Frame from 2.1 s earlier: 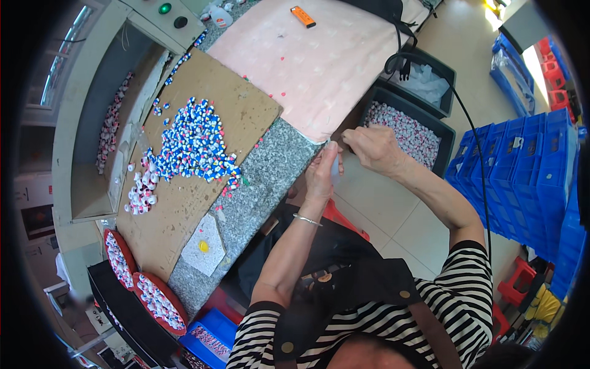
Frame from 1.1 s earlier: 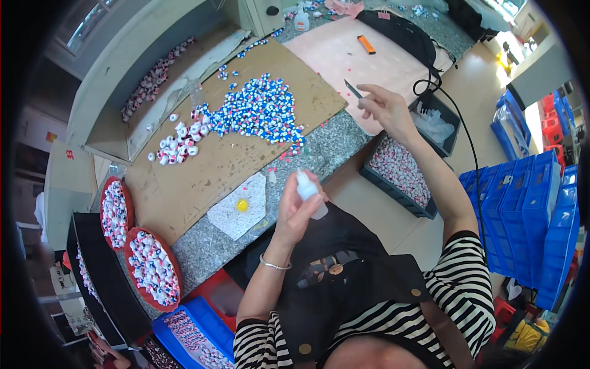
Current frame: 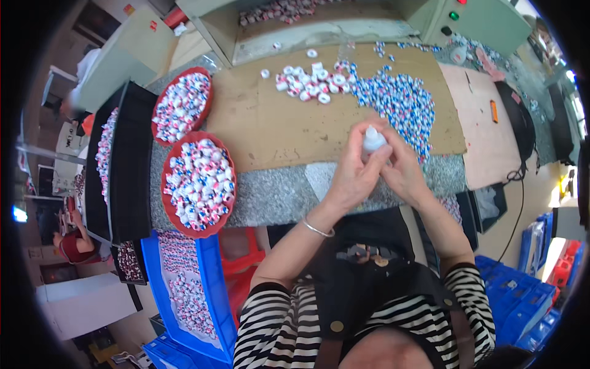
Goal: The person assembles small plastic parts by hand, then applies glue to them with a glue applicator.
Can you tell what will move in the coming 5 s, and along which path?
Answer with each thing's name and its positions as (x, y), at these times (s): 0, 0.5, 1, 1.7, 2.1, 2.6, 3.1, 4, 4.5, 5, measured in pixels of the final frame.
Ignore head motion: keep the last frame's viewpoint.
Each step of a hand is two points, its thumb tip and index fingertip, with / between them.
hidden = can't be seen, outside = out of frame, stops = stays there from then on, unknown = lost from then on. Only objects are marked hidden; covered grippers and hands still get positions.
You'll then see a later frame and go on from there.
small translucent glue bottle: (373, 144) (384, 179) (372, 178) (370, 177) (369, 177) (368, 176) (367, 177) (471, 130) (482, 126) (482, 126)
left hand: (383, 151)/(376, 124) (275, 194)/(271, 186) (275, 192)/(274, 188) (280, 192)/(279, 189) (283, 194)/(281, 190) (286, 194)/(283, 191) (287, 195)/(283, 192) (275, 193)/(273, 191) (285, 161)/(285, 157) (329, 101)/(331, 92)
right hand: (365, 161)/(368, 131) (383, 191)/(382, 167) (383, 191)/(378, 172) (384, 188)/(377, 170) (385, 186)/(376, 169) (392, 183)/(375, 168) (391, 185)/(374, 168) (465, 134)/(471, 123) (445, 162)/(448, 150) (422, 169)/(416, 158)

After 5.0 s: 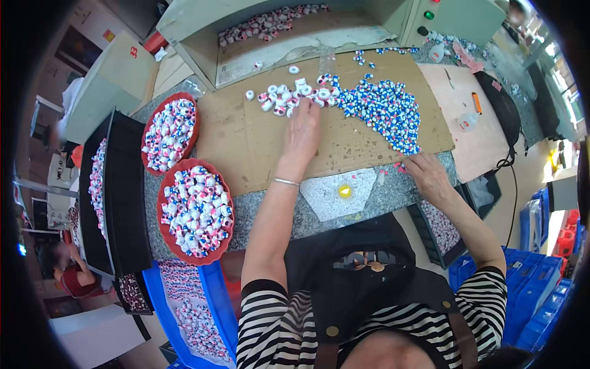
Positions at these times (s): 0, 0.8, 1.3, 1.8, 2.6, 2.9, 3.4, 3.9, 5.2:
white and pink plastic shell: hidden (308, 190) (295, 210) (312, 204) (336, 216) (202, 201) hidden hidden hidden
small blue and white plastic insert: hidden (366, 143) (343, 186) (344, 185) (342, 216) hidden hidden hidden hidden
white and pink plastic shell: hidden hidden hidden hidden hidden hidden hidden (292, 108) (305, 207)
left hand: (315, 116)/(317, 106) (308, 197)/(306, 179) (296, 215)/(297, 198) (318, 214)/(311, 197) (334, 217)/(344, 206) (216, 204)/(207, 191) (298, 121)/(297, 112) (300, 115)/(295, 104) (307, 217)/(302, 198)
right hand: (414, 171)/(406, 161) (370, 147)/(370, 142) (362, 190)/(351, 183) (364, 194)/(350, 186) (347, 219)/(342, 214) (393, 161)/(391, 154) (398, 151)/(390, 143) (372, 153)/(369, 145) (378, 150)/(376, 147)

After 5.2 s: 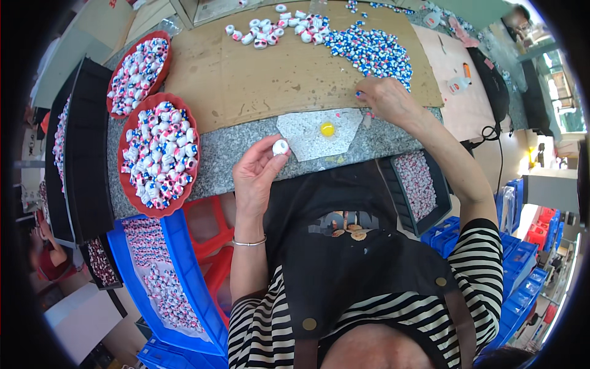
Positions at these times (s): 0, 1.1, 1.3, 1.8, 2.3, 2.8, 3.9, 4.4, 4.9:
white and pink plastic shell: (281, 148) (290, 143) (300, 141) (316, 154) hidden hidden hidden hidden hidden
small blue and white plastic insert: (359, 93) (326, 127) (328, 125) (324, 154) hidden hidden hidden hidden hidden
white and pink plastic shell: hidden hidden hidden hidden hidden hidden (282, 148) (307, 140) (312, 152)
small blue and white plastic insert: hidden hidden hidden hidden hidden hidden (325, 127) (328, 126) (320, 152)
left hand: (283, 158)/(278, 137) (294, 153)/(288, 133) (303, 151)/(298, 133) (317, 156)/(327, 144) (162, 137)/(150, 119) (263, 50)/(262, 40) (282, 158)/(278, 134) (310, 152)/(304, 133) (314, 156)/(324, 143)
right hand: (364, 96)/(362, 93) (345, 136)/(328, 127) (340, 133)/(330, 125) (331, 154)/(320, 145) (356, 66)/(349, 59) (341, 69)/(332, 61) (344, 134)/(330, 127) (336, 130)/(333, 127) (327, 158)/(319, 150)

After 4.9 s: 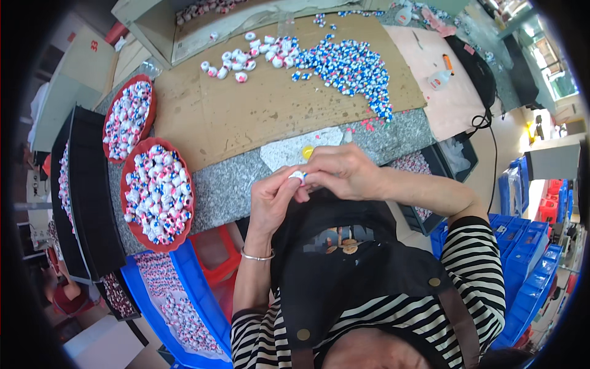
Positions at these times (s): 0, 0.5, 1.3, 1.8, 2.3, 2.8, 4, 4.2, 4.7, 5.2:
white and pink plastic shell: (242, 77) (242, 77) (260, 175) (271, 179) (285, 168) (297, 178) hidden hidden hidden hidden
small blue and white plastic insert: hidden hidden (341, 101) (308, 149) (308, 151) (304, 176) hidden hidden hidden hidden
white and pink plastic shell: hidden hidden hidden hidden hidden hidden (230, 87) (239, 154) (285, 169) (306, 176)
small blue and white plastic insert: hidden hidden hidden hidden hidden hidden (328, 126) (307, 149) (312, 147) (314, 174)
left hand: (299, 181)/(307, 167) (184, 144)/(178, 134) (260, 180)/(258, 164) (279, 186)/(272, 166) (294, 176)/(285, 161) (298, 181)/(306, 167) (228, 86)/(228, 77) (240, 160)/(237, 143) (291, 176)/(282, 161) (307, 181)/(314, 165)
right hand: (311, 182)/(301, 175) (361, 101)/(354, 94) (349, 107)/(340, 99) (329, 157)/(311, 150) (320, 156)/(309, 149) (312, 179)/(298, 173) (338, 124)/(335, 120) (325, 151)/(315, 146) (323, 152)/(317, 147) (320, 177)/(313, 171)

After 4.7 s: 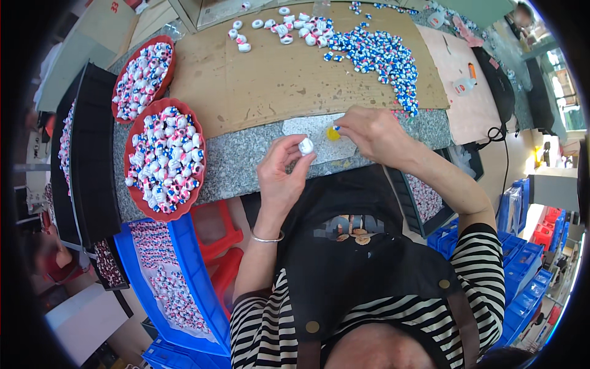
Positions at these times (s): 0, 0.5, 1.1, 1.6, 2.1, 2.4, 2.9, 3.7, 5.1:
white and pink plastic shell: (306, 146) (328, 156) hidden hidden hidden hidden hidden hidden hidden
small blue and white plastic insert: (336, 127) (338, 154) hidden hidden hidden hidden hidden hidden hidden
white and pink plastic shell: (244, 47) (244, 47) (244, 47) (263, 68) (294, 159) (289, 156) (309, 146) (197, 138) hidden
small blue and white plastic insert: hidden hidden hidden (366, 84) (364, 88) (332, 128) (334, 130) (202, 130) hidden
white and pink plastic shell: (241, 39) (241, 39) (241, 39) (241, 39) (241, 39) (241, 39) (241, 39) (241, 39) (303, 154)
left hand: (311, 154)/(304, 137) (329, 161)/(338, 145) (202, 90)/(195, 78) (263, 72)/(262, 61) (295, 167)/(292, 147) (295, 166)/(287, 145) (313, 156)/(307, 139) (206, 145)/(201, 127) (303, 164)/(300, 143)
right hand: (347, 134)/(342, 128) (346, 157)/(338, 150) (386, 90)/(384, 84) (377, 90)/(372, 82) (366, 92)/(364, 85) (348, 134)/(340, 127) (343, 134)/(337, 126) (358, 85)/(353, 78) (362, 91)/(364, 85)

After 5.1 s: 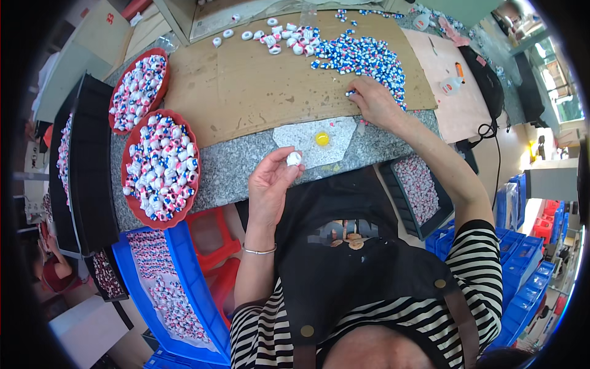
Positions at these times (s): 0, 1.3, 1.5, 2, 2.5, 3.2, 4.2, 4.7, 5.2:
white and pink plastic shell: (294, 160) (311, 151) (320, 158) (183, 144) hidden hidden hidden hidden hidden
small blue and white plastic insert: (350, 93) (323, 142) (328, 154) (188, 137) hidden hidden hidden hidden hidden
white and pink plastic shell: (217, 42) (217, 42) (217, 42) (217, 42) (232, 81) (263, 156) (323, 160) (174, 148) hidden
small blue and white plastic insert: hidden hidden hidden hidden hidden (327, 135) (330, 160) (179, 145) hidden
left hand: (294, 169)/(291, 149) (311, 160)/(307, 143) (319, 162)/(325, 146) (191, 151)/(183, 135) (218, 47)/(215, 40) (262, 160)/(260, 142) (321, 163)/(329, 150) (181, 157)/(173, 141) (215, 50)/(215, 39)
right hand: (350, 97)/(352, 91) (329, 143)/(325, 144) (332, 156)/(327, 152) (340, 80)/(339, 76) (353, 92)/(349, 87) (343, 140)/(334, 132) (336, 160)/(329, 153) (326, 79)/(322, 75) (334, 81)/(332, 77)

